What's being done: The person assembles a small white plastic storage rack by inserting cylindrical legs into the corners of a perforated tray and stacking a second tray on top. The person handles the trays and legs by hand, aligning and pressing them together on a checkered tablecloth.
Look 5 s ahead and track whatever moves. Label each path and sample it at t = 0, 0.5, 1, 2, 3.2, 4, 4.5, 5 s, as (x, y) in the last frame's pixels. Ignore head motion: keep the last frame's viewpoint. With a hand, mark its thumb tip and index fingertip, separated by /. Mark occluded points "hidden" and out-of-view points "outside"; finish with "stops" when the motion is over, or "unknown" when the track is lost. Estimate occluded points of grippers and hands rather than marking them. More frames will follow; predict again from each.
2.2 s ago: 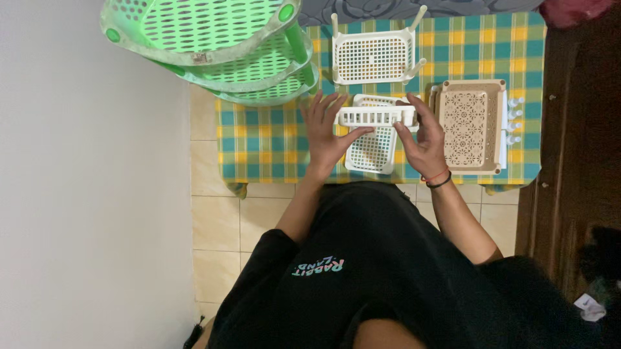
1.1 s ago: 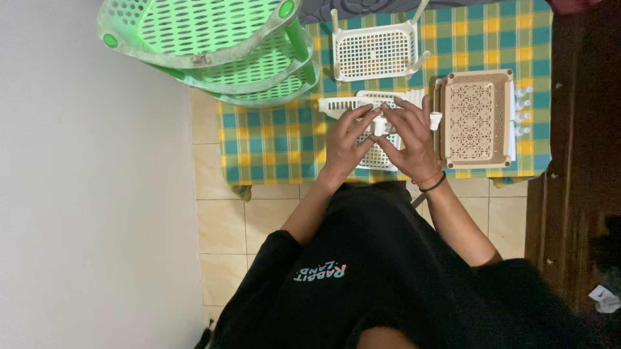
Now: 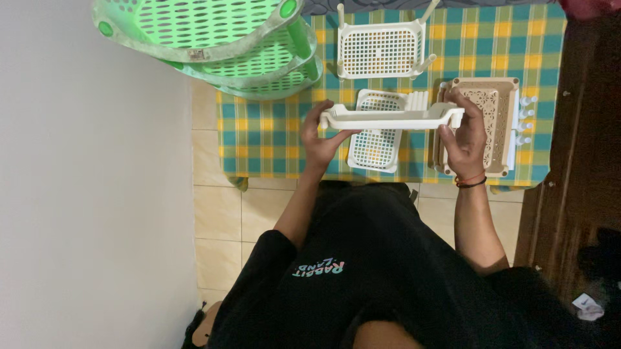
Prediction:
white perforated tray: (390, 119) (388, 122) (391, 131) (387, 127) (384, 118) (382, 108) (407, 79) (401, 46)
left hand: (356, 130)/(329, 104) (346, 117)/(322, 94) (349, 135)/(336, 102) (360, 125)/(349, 97) (340, 126)/(350, 116) (360, 146)/(337, 111) (377, 111)/(341, 85) (349, 77)/(345, 68)
right hand: (441, 127)/(458, 97) (432, 125)/(474, 90) (442, 125)/(466, 103) (412, 134)/(426, 111) (436, 146)/(420, 128) (406, 157)/(427, 140) (443, 118)/(470, 94) (450, 53)/(462, 32)

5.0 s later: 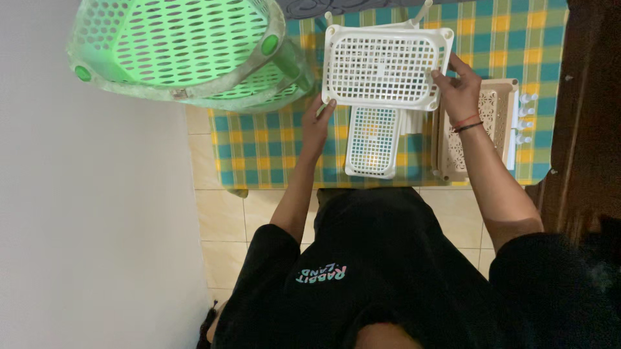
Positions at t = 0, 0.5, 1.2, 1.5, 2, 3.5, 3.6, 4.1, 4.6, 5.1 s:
white perforated tray: (384, 69) (375, 41) (376, 41) (376, 42) (374, 41) (358, 45) (358, 46) (359, 44) (362, 42) (397, 23)
left hand: (333, 104)/(329, 92) (321, 77)/(319, 69) (321, 72)/(321, 64) (323, 73)/(322, 66) (321, 72)/(320, 65) (320, 87)/(317, 79) (321, 87)/(317, 78) (318, 86)/(315, 77) (320, 87)/(309, 71) (429, 62)/(435, 44)
right hand: (435, 73)/(446, 51) (423, 39)/(431, 21) (428, 33)/(430, 19) (428, 33)/(429, 20) (430, 39)/(427, 33) (321, 85)/(311, 71) (322, 85)/(312, 70) (322, 84)/(311, 70) (341, 91)/(337, 63) (439, 65)/(459, 32)

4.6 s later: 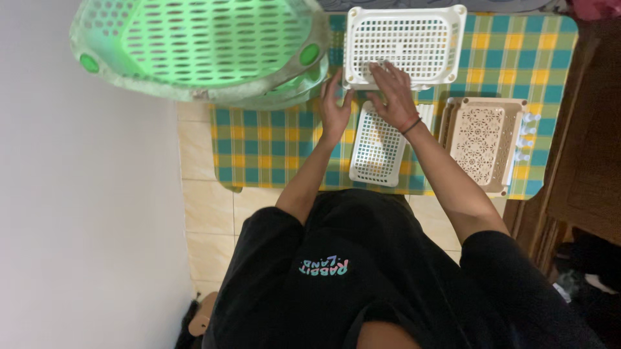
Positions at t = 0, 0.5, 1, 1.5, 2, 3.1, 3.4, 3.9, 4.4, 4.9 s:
white perforated tray: (403, 47) (444, 30) (471, 21) (482, 15) (474, 15) (457, 25) stops
left hand: (349, 90)/(342, 72) (471, 76)/(480, 59) (498, 67)/(511, 49) (505, 70)/(518, 42) (504, 9)/outside outside stops
right hand: (372, 96)/(373, 67) (474, 78)/(501, 47) (492, 70)/(516, 44) (502, 70)/(527, 41) (523, 17)/outside (513, 1)/outside outside outside (510, 7)/outside (518, 3)/outside

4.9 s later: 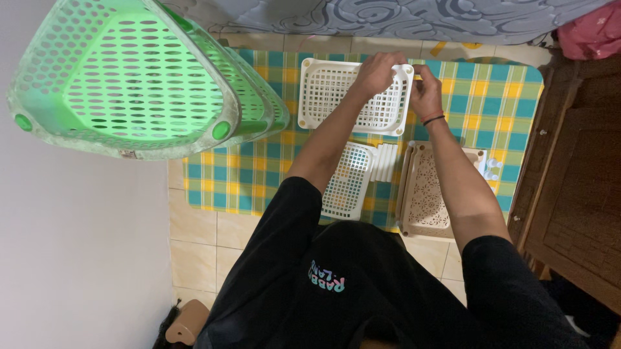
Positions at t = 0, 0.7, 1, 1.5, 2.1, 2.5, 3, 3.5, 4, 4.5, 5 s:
white perforated tray: (354, 96) (354, 98) (351, 101) (355, 101) (354, 103) (362, 102) (373, 107) (360, 104) (349, 124) (360, 138) (370, 140)
white perforated tray with legs: (351, 104) (351, 104) (351, 104) (351, 104) (351, 104) (351, 104) (360, 112) (351, 138) (340, 164) (349, 176) (360, 179)
left hand: (395, 71)/(403, 65) (311, 84)/(295, 65) (312, 84)/(308, 67) (316, 94)/(306, 72) (322, 98)/(304, 78) (323, 144)/(306, 114) (327, 145)/(330, 123) (341, 158)/(342, 124) (352, 173)/(356, 134) (367, 186)/(371, 149) (383, 185)/(384, 153)
right hand: (410, 80)/(409, 71) (336, 78)/(330, 62) (307, 82)/(298, 70) (309, 83)/(299, 72) (317, 98)/(314, 68) (368, 152)/(375, 133) (346, 166)/(366, 138) (334, 167)/(359, 137) (344, 177)/(371, 137) (360, 188)/(380, 146) (374, 192)/(391, 150)

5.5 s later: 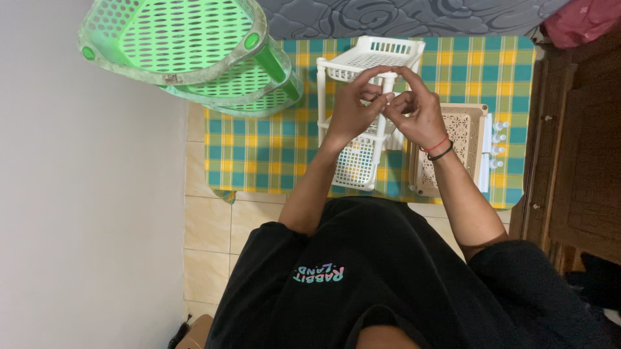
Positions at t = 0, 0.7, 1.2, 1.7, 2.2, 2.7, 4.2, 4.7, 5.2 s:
white perforated tray: (372, 61) (389, 60) (384, 70) (384, 76) (388, 72) (395, 70) (403, 77) (393, 82) (394, 83)
white perforated tray with legs: (367, 118) (379, 119) (374, 129) (368, 133) (374, 129) (385, 130) (389, 136) (379, 140) (381, 142)
left hand: (390, 97)/(389, 68) (364, 96)/(360, 61) (334, 98)/(332, 64) (319, 84)/(315, 58) (340, 87)/(321, 60) (400, 99)/(401, 69) (378, 101)/(374, 61) (356, 100)/(356, 64) (407, 120)/(403, 84)
right hand: (385, 107)/(394, 67) (413, 85)/(421, 62) (448, 81)/(461, 55) (438, 96)/(444, 68) (417, 108)/(430, 71) (386, 110)/(401, 69) (443, 95)/(474, 59) (414, 121)/(435, 75) (394, 126)/(411, 80)

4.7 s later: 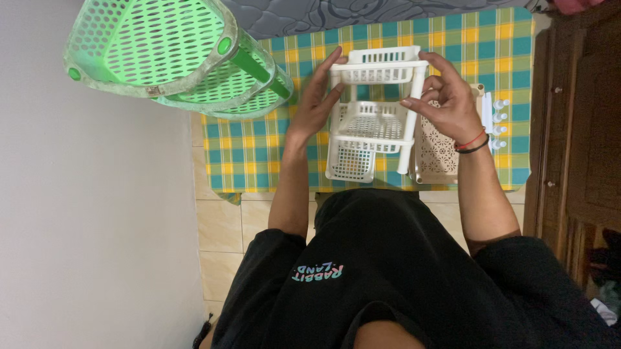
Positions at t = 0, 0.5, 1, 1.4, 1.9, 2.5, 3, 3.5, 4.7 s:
white perforated tray: (380, 66) (381, 67) (380, 65) (380, 64) (378, 68) (390, 82) (369, 89) (361, 81) (323, 81)
white perforated tray with legs: (374, 127) (376, 129) (377, 128) (377, 125) (375, 129) (384, 141) (358, 151) (347, 138) (318, 132)
left hand: (345, 88)/(340, 52) (398, 102)/(390, 66) (402, 99)/(394, 68) (402, 99)/(394, 71) (395, 98)/(389, 73) (351, 117)/(348, 92) (310, 103)/(311, 84) (329, 95)/(323, 82) (358, 127)/(364, 71)
right hand: (406, 103)/(421, 53) (385, 111)/(397, 62) (383, 115)/(390, 68) (385, 112)/(393, 72) (385, 114)/(396, 59) (428, 87)/(459, 45) (427, 100)/(439, 65) (411, 101)/(427, 69) (353, 118)/(366, 82)

